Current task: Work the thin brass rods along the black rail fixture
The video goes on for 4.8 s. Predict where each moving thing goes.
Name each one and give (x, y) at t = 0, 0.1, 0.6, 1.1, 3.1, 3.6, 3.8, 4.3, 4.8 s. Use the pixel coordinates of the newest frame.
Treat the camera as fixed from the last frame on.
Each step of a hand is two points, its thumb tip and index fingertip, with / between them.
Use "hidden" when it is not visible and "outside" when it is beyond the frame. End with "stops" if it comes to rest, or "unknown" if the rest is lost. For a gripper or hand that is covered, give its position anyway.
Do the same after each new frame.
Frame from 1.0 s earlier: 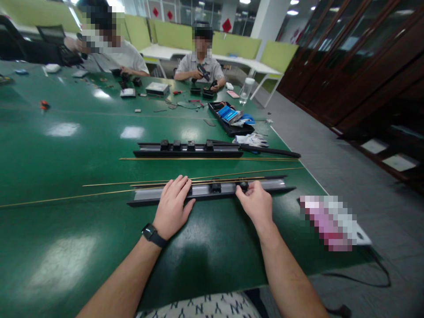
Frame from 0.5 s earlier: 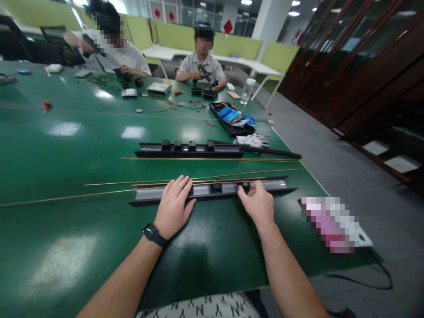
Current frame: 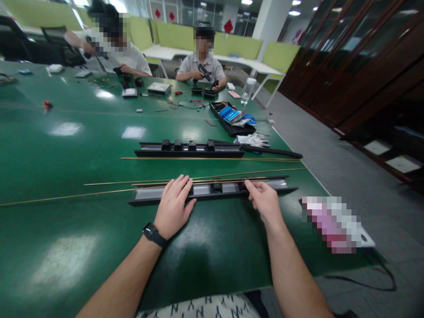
thin brass rod: (132, 189) (133, 189) (140, 189) (140, 189) (138, 191) (128, 193) (124, 195) (133, 192) (134, 192)
right hand: (249, 179)/(251, 187) (252, 178)/(252, 185) (264, 176)/(263, 182) (262, 175)/(261, 182) (256, 179)/(257, 183) unknown

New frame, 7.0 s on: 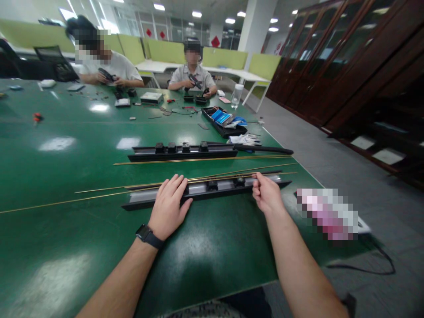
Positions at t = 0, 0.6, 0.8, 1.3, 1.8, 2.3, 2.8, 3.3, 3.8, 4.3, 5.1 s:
thin brass rod: (138, 191) (148, 189) (147, 189) (148, 188) (150, 188) (153, 189) (162, 186) (172, 185) (181, 184) (187, 183) (195, 183)

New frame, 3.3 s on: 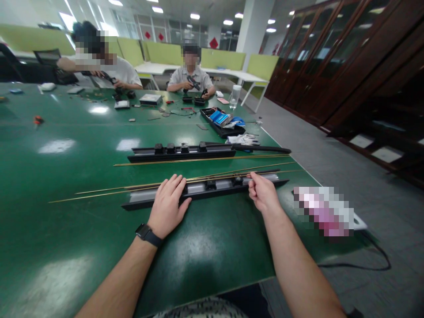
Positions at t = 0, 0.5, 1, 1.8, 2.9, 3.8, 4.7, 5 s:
thin brass rod: (171, 185) (180, 184) (186, 183) (194, 182) (205, 180) (211, 179) (214, 179) (215, 179)

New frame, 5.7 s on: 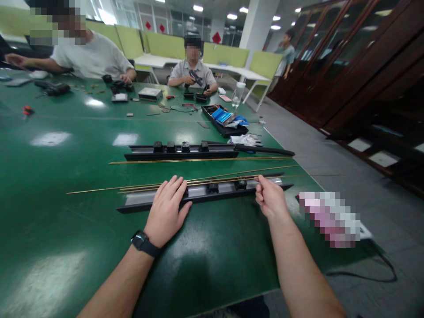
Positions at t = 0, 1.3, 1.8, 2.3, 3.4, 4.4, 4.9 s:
thin brass rod: (221, 181) (225, 180) (227, 180) (227, 180) (230, 179) (233, 179) (234, 179)

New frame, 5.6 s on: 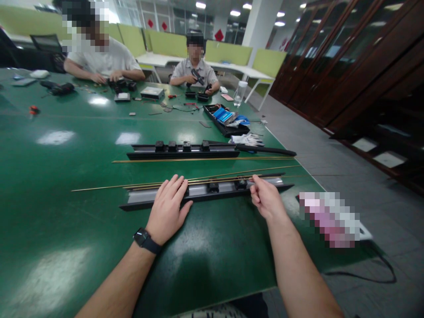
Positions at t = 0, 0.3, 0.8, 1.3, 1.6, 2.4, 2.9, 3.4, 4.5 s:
thin brass rod: (233, 178) (228, 180) (216, 181) (194, 183) (185, 184) (163, 187) (155, 188) (145, 189) (136, 190)

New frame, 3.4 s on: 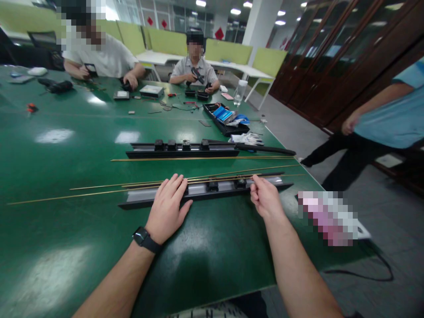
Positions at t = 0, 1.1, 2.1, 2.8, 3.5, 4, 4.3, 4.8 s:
thin brass rod: (144, 188) (135, 189) (133, 190) stops

